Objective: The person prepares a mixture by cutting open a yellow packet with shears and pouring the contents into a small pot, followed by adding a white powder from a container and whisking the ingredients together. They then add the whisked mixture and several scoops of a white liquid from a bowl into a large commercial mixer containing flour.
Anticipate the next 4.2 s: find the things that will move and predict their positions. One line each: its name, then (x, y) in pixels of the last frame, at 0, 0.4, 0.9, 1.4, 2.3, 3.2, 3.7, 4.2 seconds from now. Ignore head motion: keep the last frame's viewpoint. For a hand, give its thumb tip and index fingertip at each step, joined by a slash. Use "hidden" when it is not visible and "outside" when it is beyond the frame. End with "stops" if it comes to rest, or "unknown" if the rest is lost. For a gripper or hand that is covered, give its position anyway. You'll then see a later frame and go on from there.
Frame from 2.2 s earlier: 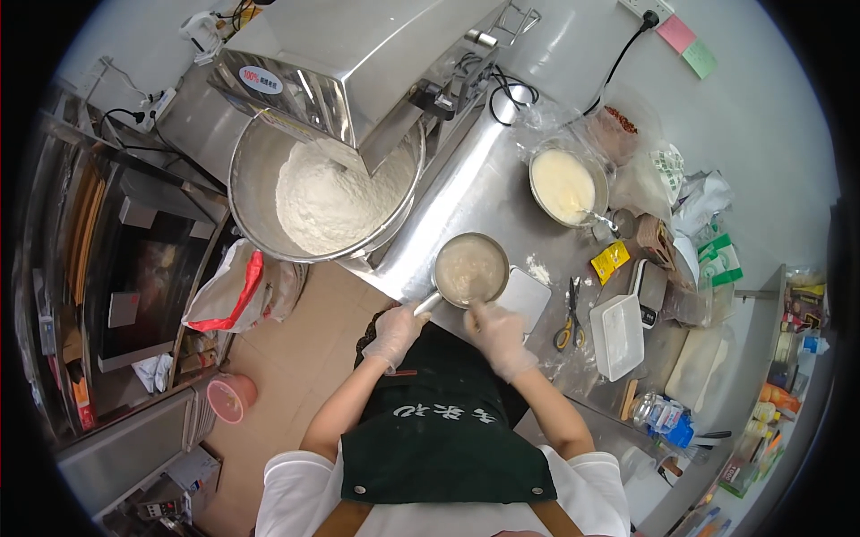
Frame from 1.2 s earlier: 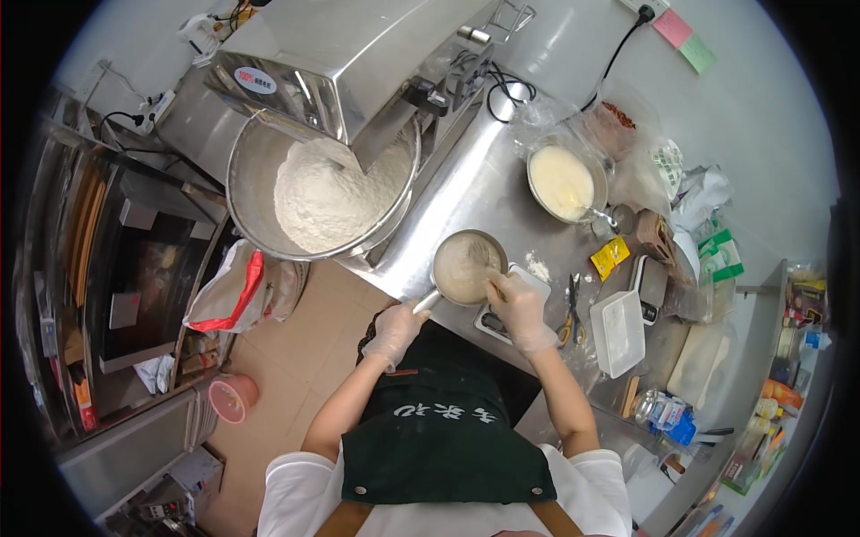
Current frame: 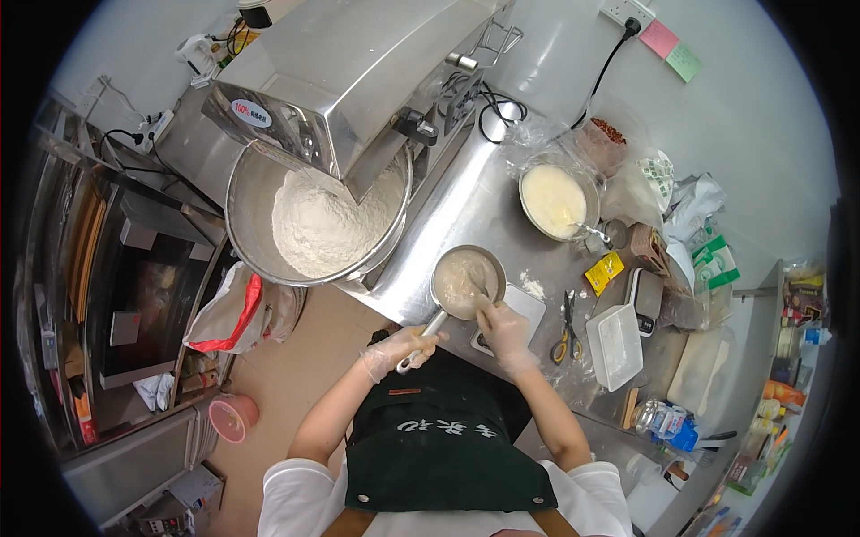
small steel saucepan: (466, 283) (474, 291) (409, 328) (250, 274) (239, 258) stops
metal whisk: (482, 289) (509, 286) (444, 298) (282, 253) (241, 271) (248, 294) (274, 220) (285, 225)
left hand: (436, 342)/(443, 339) (445, 360)/(450, 360) (401, 446)/(412, 425) (271, 370)/(290, 357) (254, 361)/(278, 330) (250, 372)/(270, 339) (249, 369)/(270, 338) (248, 366)/(269, 336)
right hand: (476, 315)/(475, 306) (527, 296)/(526, 285) (477, 308)/(456, 289) (288, 257)/(295, 239) (242, 285)/(244, 276) (264, 294)/(259, 282) (283, 205)/(288, 208) (296, 206)/(301, 204)

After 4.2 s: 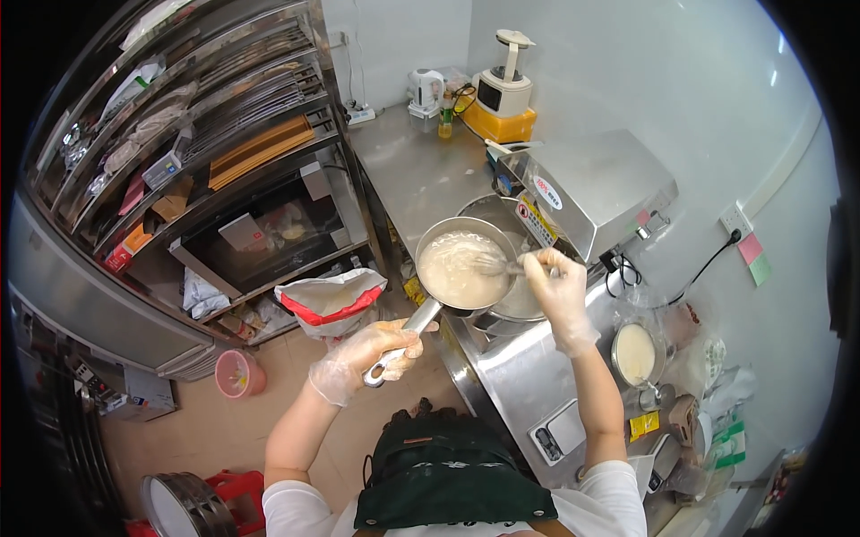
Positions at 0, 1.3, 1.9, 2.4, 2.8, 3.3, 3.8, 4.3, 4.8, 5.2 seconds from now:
metal whisk: (508, 267) (487, 288) (499, 265) (490, 285) (513, 271) (492, 276) (487, 292) (494, 264) (480, 268) (491, 256)
right hand: (528, 261)/(524, 262) (513, 274)/(506, 281) (515, 260)/(516, 261) (494, 287)/(499, 291) (517, 266)/(519, 272) (499, 279)/(498, 277) (487, 289)/(491, 290) (513, 265)/(510, 266) (489, 280)/(488, 269) (505, 259)/(506, 252)

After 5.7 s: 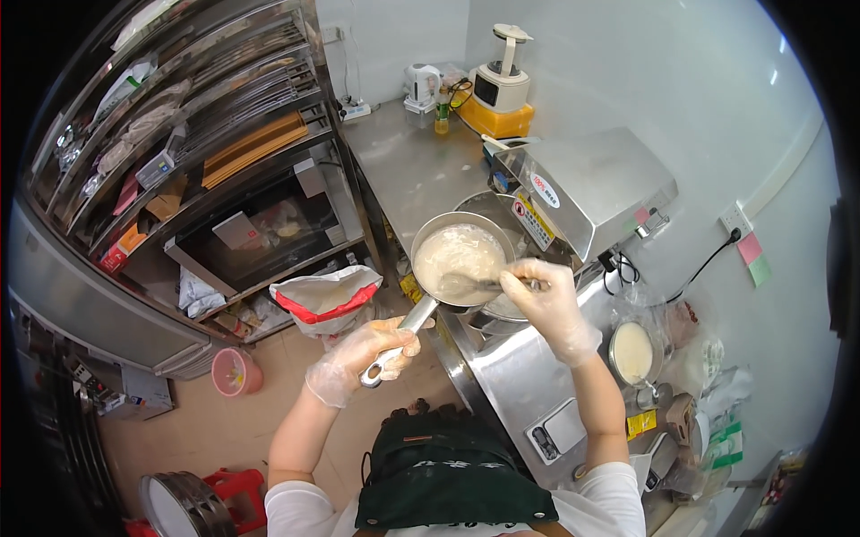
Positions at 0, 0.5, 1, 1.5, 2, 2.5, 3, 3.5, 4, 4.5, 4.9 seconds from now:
small steel saucepan: (461, 260) (460, 261) (460, 263) (461, 262) (460, 263) (458, 258) (451, 232) (453, 229) (463, 231) (477, 235) (467, 230)
metal whisk: (481, 285) (488, 262) (483, 293) (499, 276) (500, 263) (479, 256) (495, 247) (487, 258) (520, 260) (543, 308) (541, 310)
left hand: (411, 338)/(427, 328) (413, 337)/(429, 327) (413, 338)/(428, 329) (411, 338)/(427, 329) (413, 340)/(428, 329) (416, 332)/(433, 321) (404, 294)/(418, 288) (404, 285)/(413, 282) (411, 283)/(415, 290) (427, 286)/(414, 295) (420, 289)/(422, 281)
right hand: (503, 280)/(503, 276) (490, 246)/(498, 242) (494, 286)/(496, 282) (511, 279)/(512, 278) (523, 263)/(521, 263) (491, 263)/(492, 256) (503, 257)/(503, 253) (502, 257)/(501, 255) (546, 275)/(541, 268) (564, 329)/(559, 321) (563, 329)/(558, 321)

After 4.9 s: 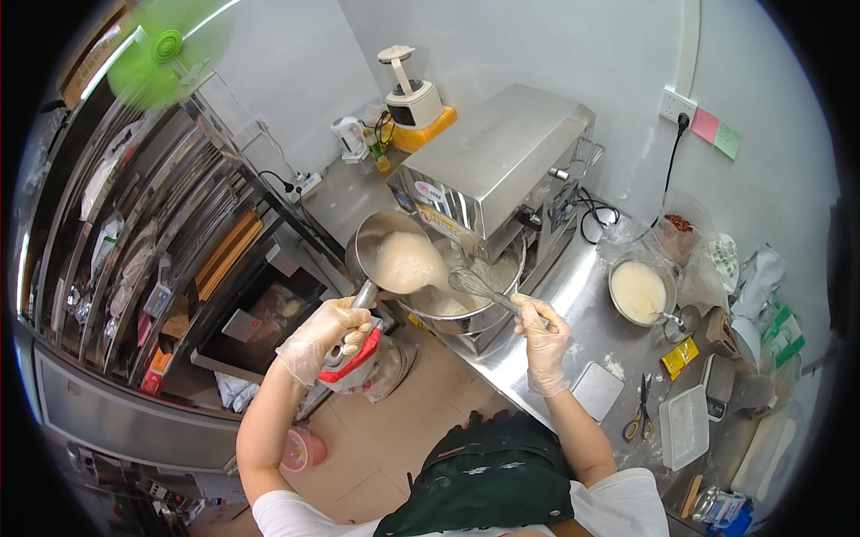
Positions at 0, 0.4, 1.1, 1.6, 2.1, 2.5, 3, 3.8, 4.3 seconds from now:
metal whisk: (493, 295) (492, 294) (489, 293) (477, 299) (470, 297) (450, 265) (446, 265) (454, 264) (460, 269)
left hand: (369, 320)/(374, 313) (374, 316)/(370, 317) (378, 329)/(375, 308) (372, 338)/(357, 304) (369, 342)/(364, 303) (360, 335)/(362, 298) (360, 336)/(361, 300) (369, 334)/(364, 298) (372, 329)/(363, 293)
right hand: (522, 304)/(517, 299) (522, 304)/(515, 299) (516, 307)/(510, 299) (486, 324)/(490, 312) (481, 323)/(487, 308) (448, 266)/(450, 257) (444, 271)/(446, 260) (453, 267)/(451, 258) (456, 268)/(454, 266)

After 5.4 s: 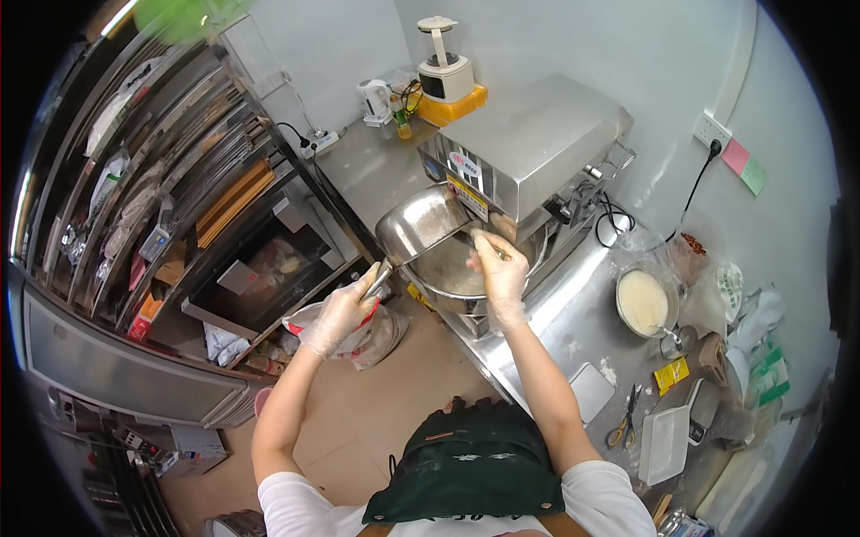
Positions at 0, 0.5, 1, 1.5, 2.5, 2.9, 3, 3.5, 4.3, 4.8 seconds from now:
small steel saucepan: (422, 226) (423, 227) (424, 226) (421, 225) (380, 275) (557, 339) (567, 325) (577, 302) stops
metal whisk: (474, 240) (480, 251) (481, 247) (479, 255) (516, 271) (571, 356) (577, 343) (589, 306) stops
left hand: (374, 299)/(376, 261) (373, 301)/(377, 262) (374, 299)/(378, 261) (372, 300)/(377, 261) (354, 371)/(370, 350) (493, 396)/(509, 390) (518, 377)/(527, 372) (545, 343)/(543, 351) (396, 404)/(398, 405) (415, 390)/(416, 387)
right hand: (478, 236)/(475, 236) (482, 254)/(479, 250) (483, 242)/(481, 243) (488, 252)/(486, 252) (540, 312)/(535, 291) (579, 390)/(600, 359) (593, 403)/(616, 377) (660, 266)/(656, 264) (673, 305)/(675, 309) (686, 353)/(689, 353)

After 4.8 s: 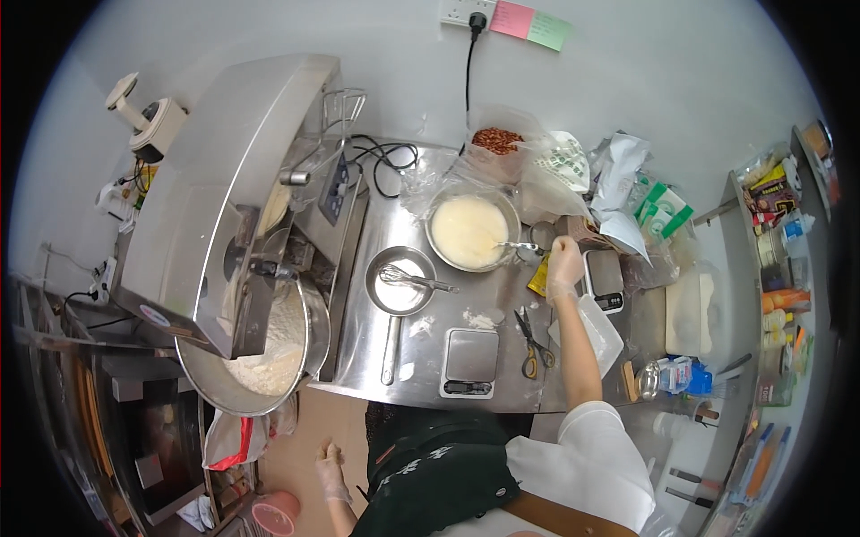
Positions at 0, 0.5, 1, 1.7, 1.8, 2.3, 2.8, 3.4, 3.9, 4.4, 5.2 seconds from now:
clear seasoning jar with hinged lid: (540, 239) (535, 260) (460, 364) (424, 375) (421, 378) (393, 405) (373, 416) (370, 420) (371, 419) (359, 414) (456, 357)
small white plastic spoon: hidden hidden hidden hidden hidden hidden (379, 425) (374, 428) (377, 433) (312, 386) hidden
left hand: (332, 445)/(331, 439) (351, 428)/(351, 422) (410, 417)/(414, 417) (440, 392)/(442, 397) (431, 395)/(435, 402) (403, 436)/(402, 430) (386, 447)/(382, 448) (386, 453)/(382, 448) (380, 452)/(381, 450) (368, 440)/(373, 436) (450, 387)/(452, 382)
right hand: (556, 245)/(560, 242) (544, 263)/(545, 268) (472, 384)/(469, 391) (466, 372)/(461, 364) (460, 367)/(452, 359) (415, 396)/(416, 390) (403, 438)/(388, 428) (391, 435)/(385, 431) (394, 428)/(388, 422) (350, 383)/(340, 371) (535, 312)/(531, 306)

